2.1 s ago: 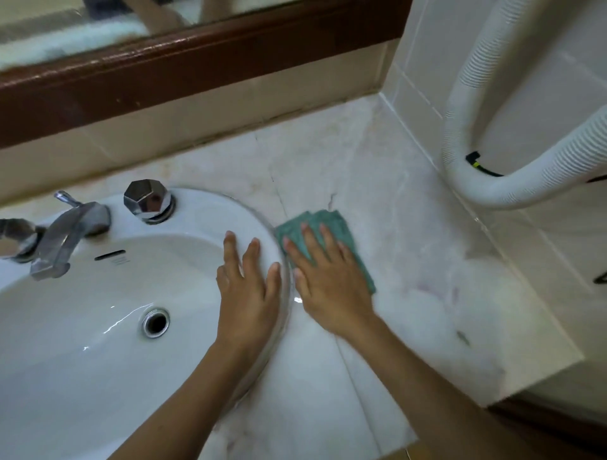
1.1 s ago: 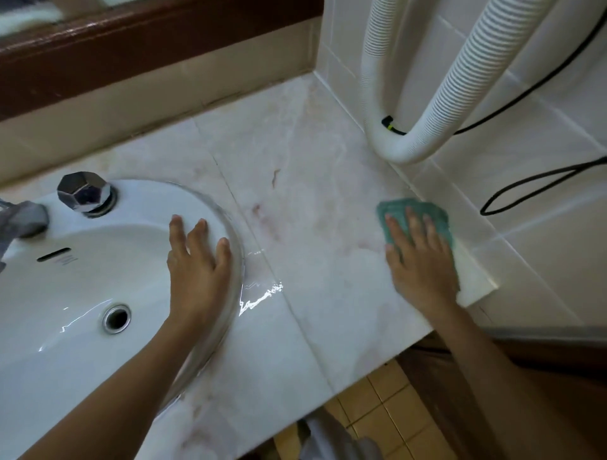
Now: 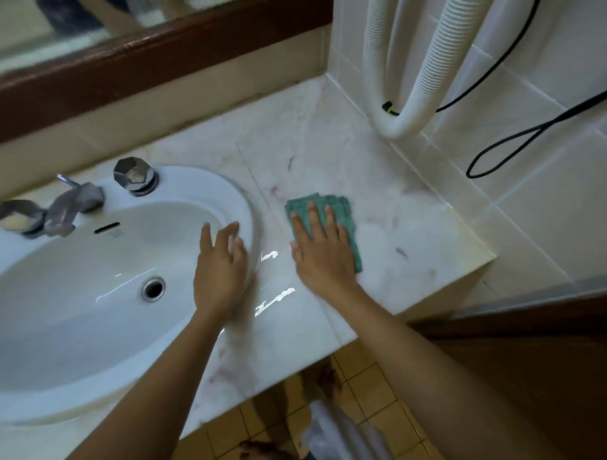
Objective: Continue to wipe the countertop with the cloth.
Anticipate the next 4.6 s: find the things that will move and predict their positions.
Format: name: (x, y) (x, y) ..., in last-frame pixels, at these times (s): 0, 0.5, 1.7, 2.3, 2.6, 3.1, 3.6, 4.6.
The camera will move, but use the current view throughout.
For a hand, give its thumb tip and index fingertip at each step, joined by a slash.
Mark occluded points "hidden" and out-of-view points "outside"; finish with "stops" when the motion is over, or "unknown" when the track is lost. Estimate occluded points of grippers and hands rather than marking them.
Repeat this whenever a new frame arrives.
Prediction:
green cleaning cloth: (324, 229) (342, 229) outside outside outside outside outside outside
left hand: (237, 240)/(236, 225) (223, 317)/(224, 289) outside outside outside outside outside outside
right hand: (296, 243)/(298, 218) (315, 238)/(318, 211) outside outside outside outside outside outside

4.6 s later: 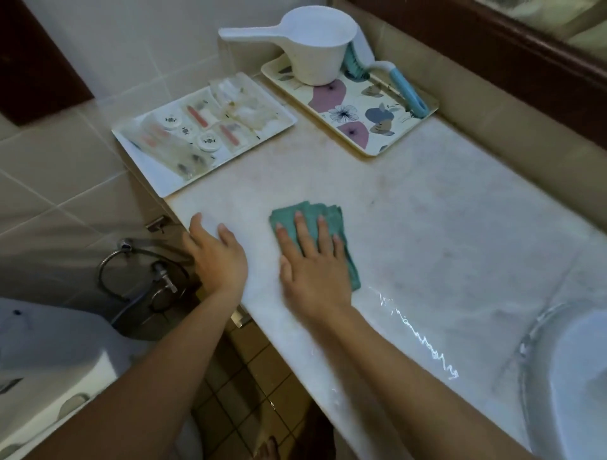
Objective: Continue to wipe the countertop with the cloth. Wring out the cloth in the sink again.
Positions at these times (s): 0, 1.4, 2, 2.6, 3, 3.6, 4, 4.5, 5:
green cleaning cloth: (314, 240) outside outside hidden outside outside hidden hidden hidden
left hand: (222, 226)/(201, 215) (322, 392)/(319, 369) outside outside outside outside unknown
right hand: (284, 257)/(284, 222) outside outside unknown

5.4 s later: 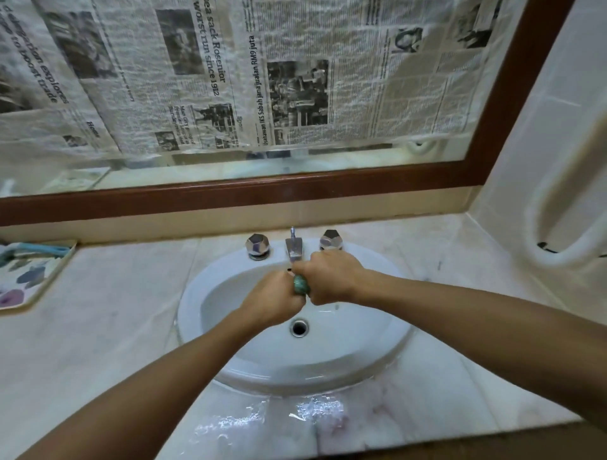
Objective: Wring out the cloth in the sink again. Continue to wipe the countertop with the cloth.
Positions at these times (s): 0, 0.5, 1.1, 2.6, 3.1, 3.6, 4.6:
green cleaning cloth: (300, 285) (294, 289) (327, 341) (539, 355) (490, 345) (454, 344) (455, 350)
left hand: (294, 296)/(290, 302) (301, 316)/(290, 307) (316, 347)/(315, 333) (407, 325)/(397, 301) (409, 336)/(395, 304) (415, 326)/(397, 311) (411, 313)/(399, 309)
right hand: (315, 283)/(300, 272) (316, 304)/(304, 286) (321, 370)/(340, 359) (544, 392)/(535, 366) (490, 340)/(498, 319) (427, 340)/(427, 321) (433, 349)/(432, 323)

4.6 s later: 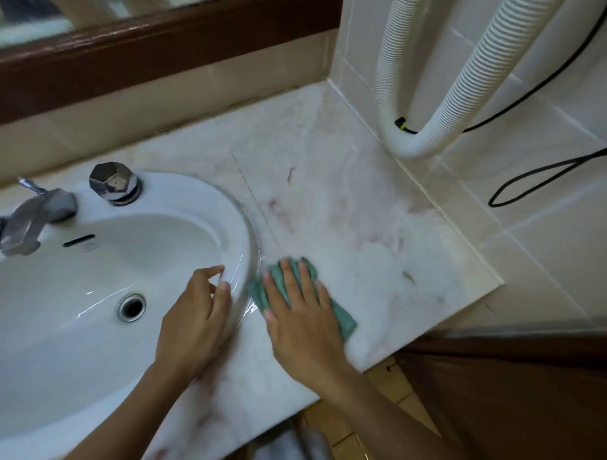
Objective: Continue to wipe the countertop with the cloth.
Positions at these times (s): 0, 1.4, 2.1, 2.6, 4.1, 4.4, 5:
green cleaning cloth: (300, 300) (273, 364) outside outside outside outside outside
left hand: (226, 283)/(222, 270) (153, 382)/(160, 363) outside outside outside outside outside
right hand: (270, 310)/(272, 271) (241, 383)/(249, 332) outside/(92, 454) outside outside outside outside

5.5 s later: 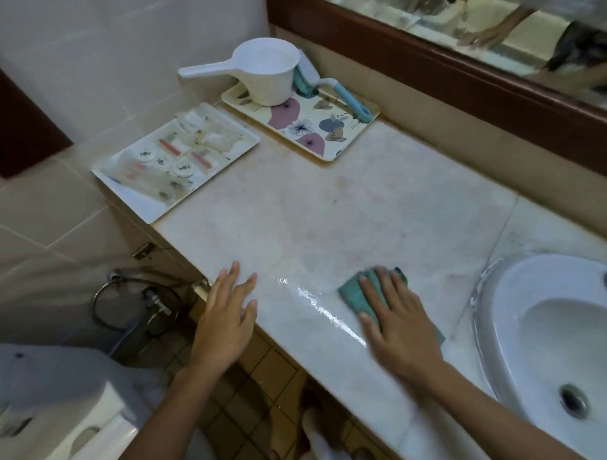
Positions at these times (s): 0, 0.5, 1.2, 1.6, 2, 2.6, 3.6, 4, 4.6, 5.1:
green cleaning cloth: (385, 304) (293, 216) (252, 221) (321, 219) (284, 269) (379, 211) (472, 204) (419, 283) outside outside
left hand: (255, 298)/(256, 272) (228, 286)/(232, 269) (200, 298)/(198, 253) (200, 302)/(196, 251) (215, 269)/(201, 251) (318, 230)/(319, 207) (324, 212)/(330, 197) (314, 206)/(321, 191) (461, 392)/(482, 405) outside
right hand: (364, 312)/(365, 276) (270, 216)/(282, 191) (227, 223)/(239, 196) (301, 222)/(304, 196) (261, 284)/(263, 247) (358, 205)/(374, 186) (450, 196)/(469, 180) (396, 265)/(429, 255) outside outside

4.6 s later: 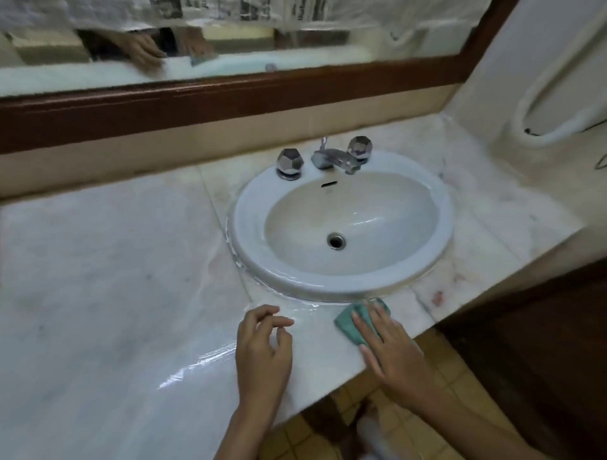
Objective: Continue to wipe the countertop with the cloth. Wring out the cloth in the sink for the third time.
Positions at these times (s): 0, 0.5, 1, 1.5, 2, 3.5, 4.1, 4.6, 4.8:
green cleaning cloth: (368, 324) (492, 253) (497, 211) (494, 228) (485, 232) (450, 165) (389, 167) (437, 150) (438, 140)
left hand: (280, 332)/(293, 323) (434, 250)/(430, 238) (433, 235)/(431, 245) (437, 234)/(429, 239) (457, 241)/(474, 192) (415, 147)/(424, 132) (385, 185)/(383, 179) (416, 140)/(415, 122) (409, 135)/(409, 134)
right hand: (361, 341)/(356, 313) (487, 253)/(478, 236) (477, 205)/(487, 193) (501, 219)/(490, 212) (493, 215)/(451, 206) (437, 172)/(448, 171) (404, 174)/(393, 165) (424, 142)/(426, 159) (458, 147)/(457, 150)

